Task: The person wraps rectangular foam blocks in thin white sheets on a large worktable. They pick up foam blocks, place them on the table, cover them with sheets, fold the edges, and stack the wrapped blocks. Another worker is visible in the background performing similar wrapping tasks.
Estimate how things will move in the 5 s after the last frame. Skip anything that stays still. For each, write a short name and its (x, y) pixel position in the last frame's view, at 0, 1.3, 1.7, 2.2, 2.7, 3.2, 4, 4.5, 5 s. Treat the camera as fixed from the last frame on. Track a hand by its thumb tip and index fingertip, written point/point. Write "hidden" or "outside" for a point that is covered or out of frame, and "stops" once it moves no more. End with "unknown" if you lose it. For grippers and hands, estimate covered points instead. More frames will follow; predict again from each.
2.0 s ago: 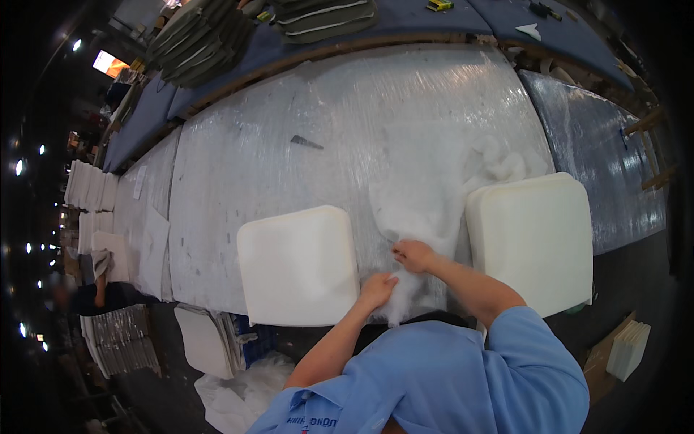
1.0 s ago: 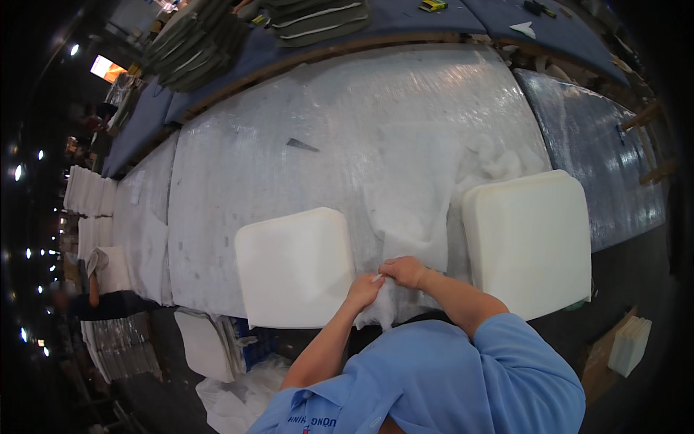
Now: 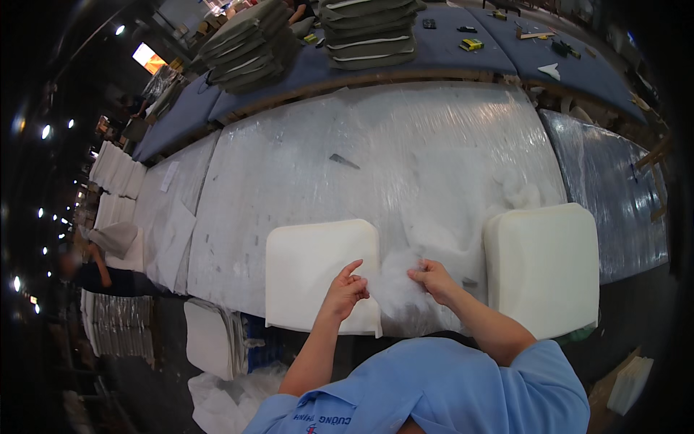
small tuft of white fiber batting: (397, 282) (330, 295) (323, 291) (328, 300) (333, 293) (330, 294) (347, 296) (342, 288) (340, 288)
left hand: (367, 281)/(364, 262) (322, 297)/(331, 291) (320, 298)/(328, 292) (329, 297)/(335, 297) (325, 295)/(333, 292) (329, 302)/(332, 301) (334, 300)/(335, 306) (342, 310)/(342, 310) (328, 290)/(331, 289)
right hand: (409, 272)/(407, 267) (339, 291)/(353, 272) (328, 294)/(331, 279) (329, 296)/(332, 293) (338, 290)/(346, 277) (326, 294)/(334, 285) (356, 279)/(364, 277) (341, 275)/(343, 274) (362, 262)/(354, 264)

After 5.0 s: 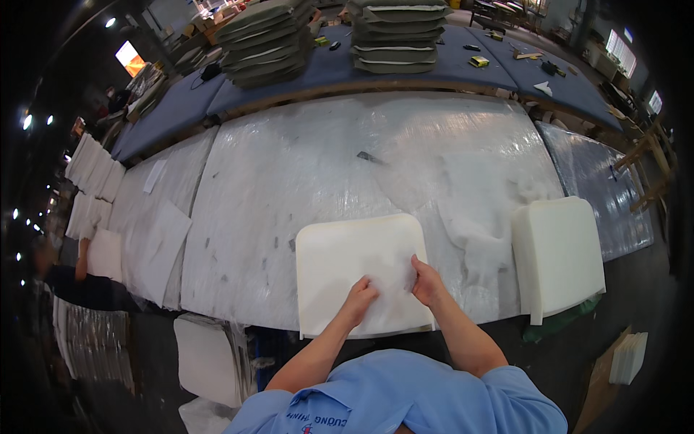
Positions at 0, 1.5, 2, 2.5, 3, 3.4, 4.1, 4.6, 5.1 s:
small tuft of white fiber batting: (391, 284) (405, 240) (409, 233) (406, 235) (396, 238) (370, 261) (367, 276) (382, 296) (382, 313)
left hand: (381, 287)/(383, 285) (401, 238)/(399, 227) (408, 251)/(414, 237) (407, 255)/(414, 242) (402, 251)/(404, 233) (361, 236)/(362, 236) (361, 278)/(359, 270) (372, 291)/(381, 287) (352, 290)/(367, 292)
right hand: (414, 254)/(402, 258) (414, 236)/(417, 239) (417, 222)/(416, 222) (404, 217)/(403, 218) (406, 217)/(403, 215) (394, 227)/(398, 207) (376, 267)/(375, 268) (385, 294)/(381, 298) (388, 329)/(395, 332)

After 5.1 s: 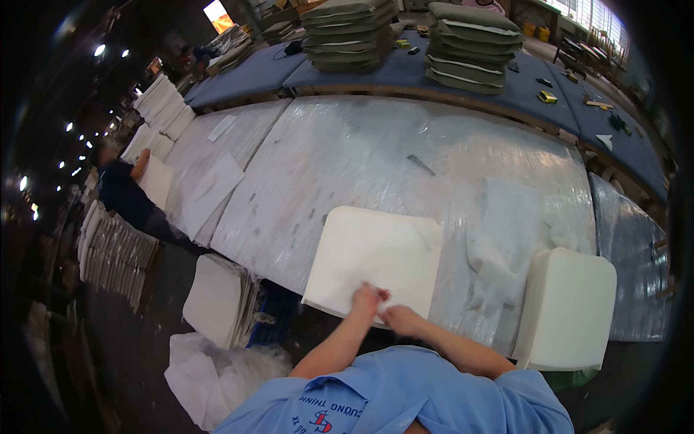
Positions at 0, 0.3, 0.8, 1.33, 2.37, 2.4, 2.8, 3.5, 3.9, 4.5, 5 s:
small tuft of white fiber batting: (381, 304) (360, 288) (370, 301) (355, 260) (346, 232) (347, 231) (364, 230) (367, 195) (358, 205) (366, 203) (386, 274)
left hand: (363, 275)/(376, 282) (361, 277)/(372, 285) (368, 285)/(381, 292) (350, 257)/(355, 265) (335, 232)/(334, 230) (338, 232)/(336, 228) (353, 231)/(344, 216) (362, 232)/(342, 215) (361, 230)/(339, 213) (336, 224)/(329, 219) (356, 227)/(351, 209)
right hand: (379, 319)/(385, 326) (409, 290)/(402, 290) (404, 252)/(402, 255) (358, 251)/(361, 256) (355, 228)/(360, 232) (356, 229)/(361, 232) (363, 225)/(366, 230) (361, 193)/(359, 197) (357, 198)/(355, 201) (364, 204)/(361, 203) (379, 269)/(385, 279)

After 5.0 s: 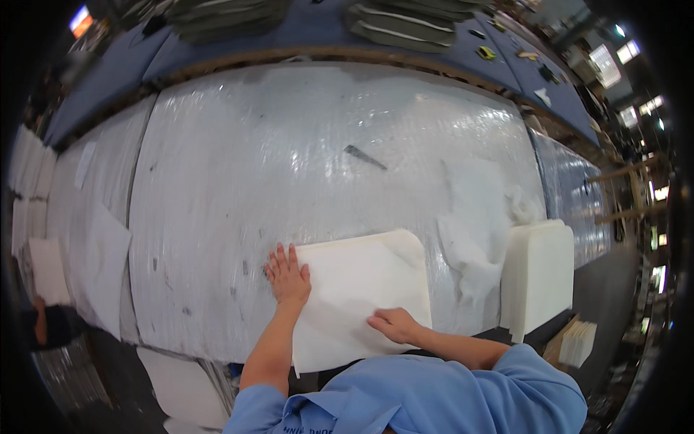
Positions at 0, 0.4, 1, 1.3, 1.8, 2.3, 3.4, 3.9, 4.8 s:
small tuft of white fiber batting: (375, 317) (417, 299) (447, 334) (461, 352) (545, 333) hidden hidden hidden hidden
left hand: (304, 265)/(288, 244) (299, 266)/(278, 243) (434, 338)/(435, 325) (453, 354)/(451, 348) (479, 347)/(477, 343) (536, 314)/(530, 312) (479, 382)/(471, 376) (405, 429)/(400, 423) outside
right hand: (368, 318)/(373, 319) (416, 301)/(412, 297) (445, 351)/(438, 330) (469, 363)/(466, 346) (545, 332)/(545, 331) (553, 305)/(551, 303) (565, 248)/(562, 245) (427, 352)/(421, 343) (244, 433)/(247, 431)

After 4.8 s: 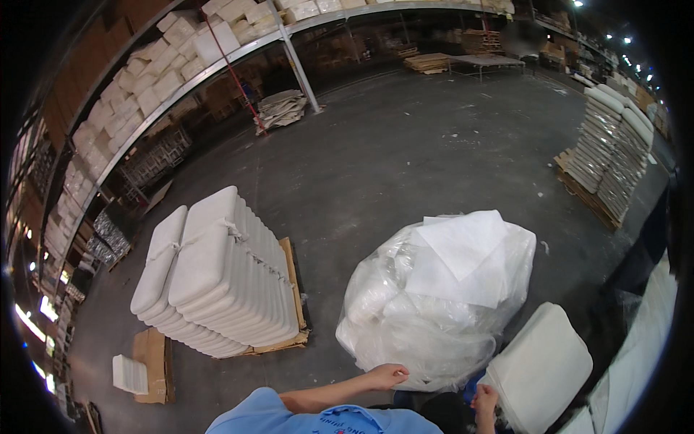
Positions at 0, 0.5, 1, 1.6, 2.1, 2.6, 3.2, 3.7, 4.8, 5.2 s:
thin white batting sheet: (458, 266) (458, 266) (464, 259) (490, 255) (435, 317) (451, 404) (391, 411) (398, 431) hidden hidden
left hand: (407, 378)/(407, 375) (402, 367)/(400, 372) (410, 367)/(405, 372) (380, 367)/(379, 374) (414, 357)/(431, 327) (397, 419)/(418, 432) (296, 432)/(337, 425) (378, 384)/(405, 365) unknown
right hand: (479, 384)/(476, 387) (492, 315)/(495, 316) (486, 306)/(487, 310) (509, 268)/(502, 264) (445, 348)/(442, 340) outside outside outside unknown

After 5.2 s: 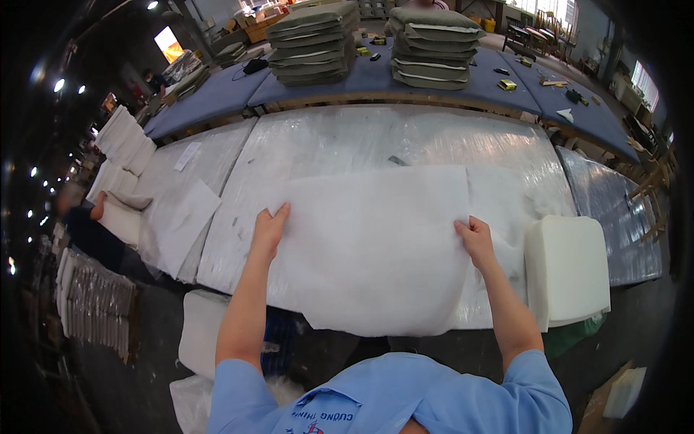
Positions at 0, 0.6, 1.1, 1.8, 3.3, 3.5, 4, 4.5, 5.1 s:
left hand: (289, 204)/(288, 206) (323, 203)/(322, 204) (322, 248)/(321, 253) (324, 290)/(325, 294) (321, 262)/(315, 263) (322, 252)/(319, 252) (334, 231)/(332, 240) (321, 234)/(318, 246) (310, 238)/(311, 246)
right hand: (455, 222)/(456, 230) (438, 212)/(437, 215) (443, 231)/(445, 234) (447, 275)/(448, 281) (443, 259)/(448, 263) (445, 258)/(451, 261) (442, 235)/(446, 243) (450, 228)/(452, 238) (453, 230)/(455, 238)

